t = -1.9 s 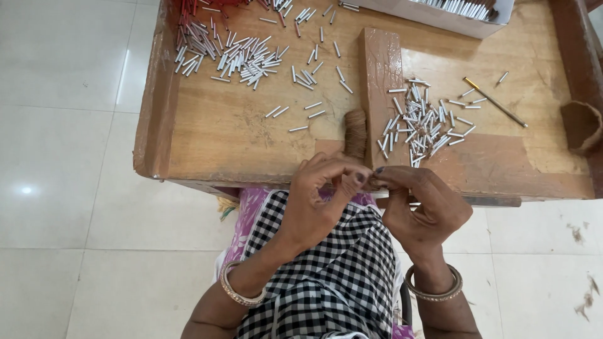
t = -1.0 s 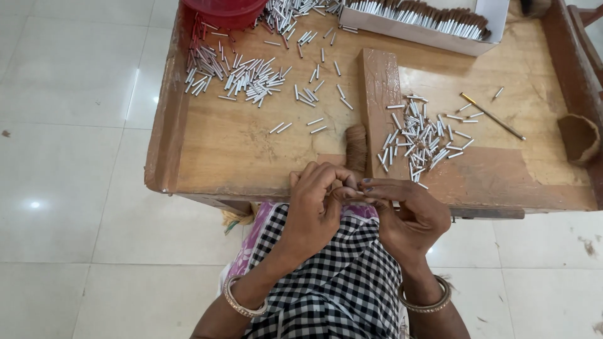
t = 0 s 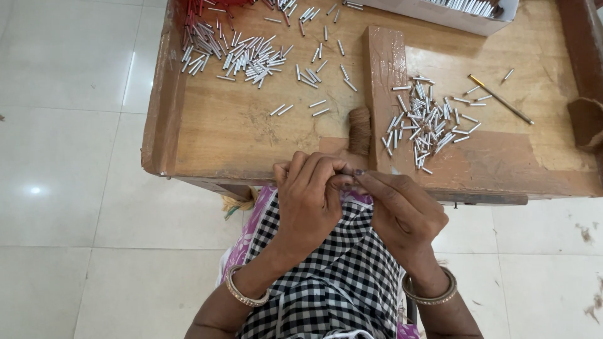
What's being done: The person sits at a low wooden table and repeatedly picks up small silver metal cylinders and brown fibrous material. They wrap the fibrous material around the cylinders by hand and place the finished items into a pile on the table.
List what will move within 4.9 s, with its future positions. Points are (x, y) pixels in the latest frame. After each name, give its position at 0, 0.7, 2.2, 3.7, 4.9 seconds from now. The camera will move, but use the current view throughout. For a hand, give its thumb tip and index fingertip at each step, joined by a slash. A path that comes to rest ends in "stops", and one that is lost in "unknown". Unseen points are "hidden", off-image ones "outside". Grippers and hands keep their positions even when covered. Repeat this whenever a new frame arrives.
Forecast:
small silver metal tube: (353, 177) (351, 178) (354, 186) (366, 198) hidden
small brown fiber tuft: (359, 177) (361, 178) (362, 185) (370, 198) hidden
left hand: (340, 173)/(340, 170) (331, 182)/(341, 175) (345, 186)/(345, 182) (345, 194)/(352, 197) (352, 160)/(341, 118)
right hand: (377, 184)/(365, 172) (363, 192)/(380, 166) (368, 184)/(365, 177) (384, 194)/(379, 193) (423, 148)/(436, 132)

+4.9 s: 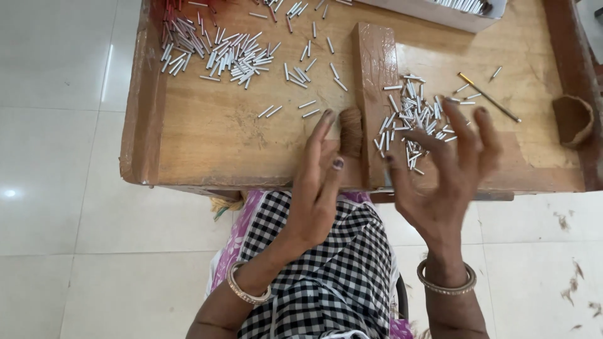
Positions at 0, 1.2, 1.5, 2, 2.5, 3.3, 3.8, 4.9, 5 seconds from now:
small silver metal tube: (274, 111) (274, 111) (274, 111) (274, 111) (274, 111) (274, 111) (276, 115) (352, 181) (352, 178)
brown fiber bundle: (351, 132) (356, 153) (359, 147) (356, 148) stops
small brown fiber tuft: hidden hidden hidden hidden (369, 173) (364, 178) (361, 178) stops
left hand: (341, 160)/(329, 117) (328, 120)/(350, 90) (335, 131)/(357, 99) (346, 169)/(351, 149) (352, 169)/(352, 157) (352, 174)/(361, 173) (297, 127)/(293, 121) (344, 177)/(339, 169) (340, 176)/(338, 170)
right hand: (412, 146)/(425, 130) (366, 180)/(367, 156) (366, 176)/(367, 155) (361, 166)/(364, 164) (373, 177)/(375, 175) (391, 169)/(382, 169) (382, 172)/(370, 168) (379, 181)/(369, 175) (374, 180)/(366, 170)

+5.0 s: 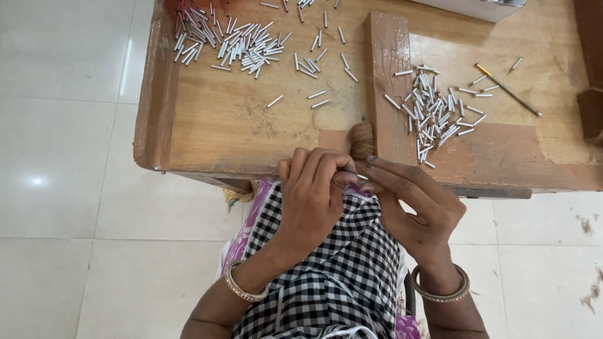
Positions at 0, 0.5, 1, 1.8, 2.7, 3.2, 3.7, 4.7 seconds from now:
small brown fiber tuft: hidden hidden hidden hidden hidden hidden (369, 163) (368, 182)
left hand: (349, 174)/(347, 167) (347, 169)/(343, 164) (350, 179)/(348, 184) (362, 185)/(337, 145) (351, 199)/(344, 164) (357, 187)/(345, 143) (362, 166)/(363, 155) (364, 184)/(359, 178)
right hand: (384, 179)/(375, 168) (373, 178)/(363, 163) (385, 188)/(377, 183) (382, 175)/(386, 164) (369, 167)/(372, 159) (370, 162)/(374, 158) (374, 165)/(381, 160) (381, 179)/(377, 173)

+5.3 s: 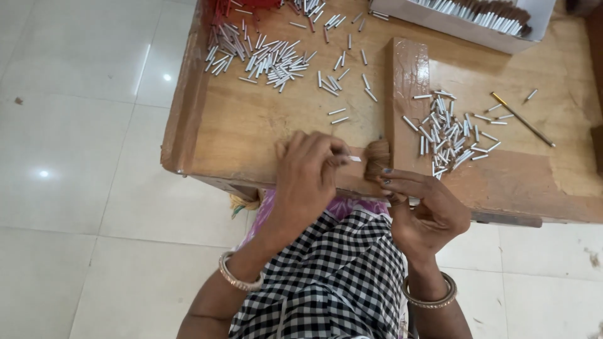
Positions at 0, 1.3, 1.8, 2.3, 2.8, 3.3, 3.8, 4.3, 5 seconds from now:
small silver metal tube: (352, 158) (364, 184) (356, 187) (345, 193) (350, 199) (347, 196) (352, 194) (357, 192) (367, 212)
small brown fiber tuft: (382, 182) (373, 186) (367, 188) (370, 193) (368, 192) (368, 191) (366, 192) (365, 192) (373, 213)
left hand: (341, 156)/(341, 152) (350, 178)/(350, 176) (340, 185)/(343, 182) (358, 195)/(354, 190) (361, 205)/(359, 196) (355, 203)/(354, 194) (342, 179)/(345, 173) (349, 189)/(346, 184) (359, 208)/(354, 208)
right hand: (396, 186)/(391, 181) (378, 191)/(374, 172) (374, 195)/(390, 180) (391, 193)/(387, 181) (396, 193)/(378, 189) (388, 196)/(379, 183) (382, 189)/(379, 182) (379, 197)/(374, 189) (391, 212)/(383, 207)

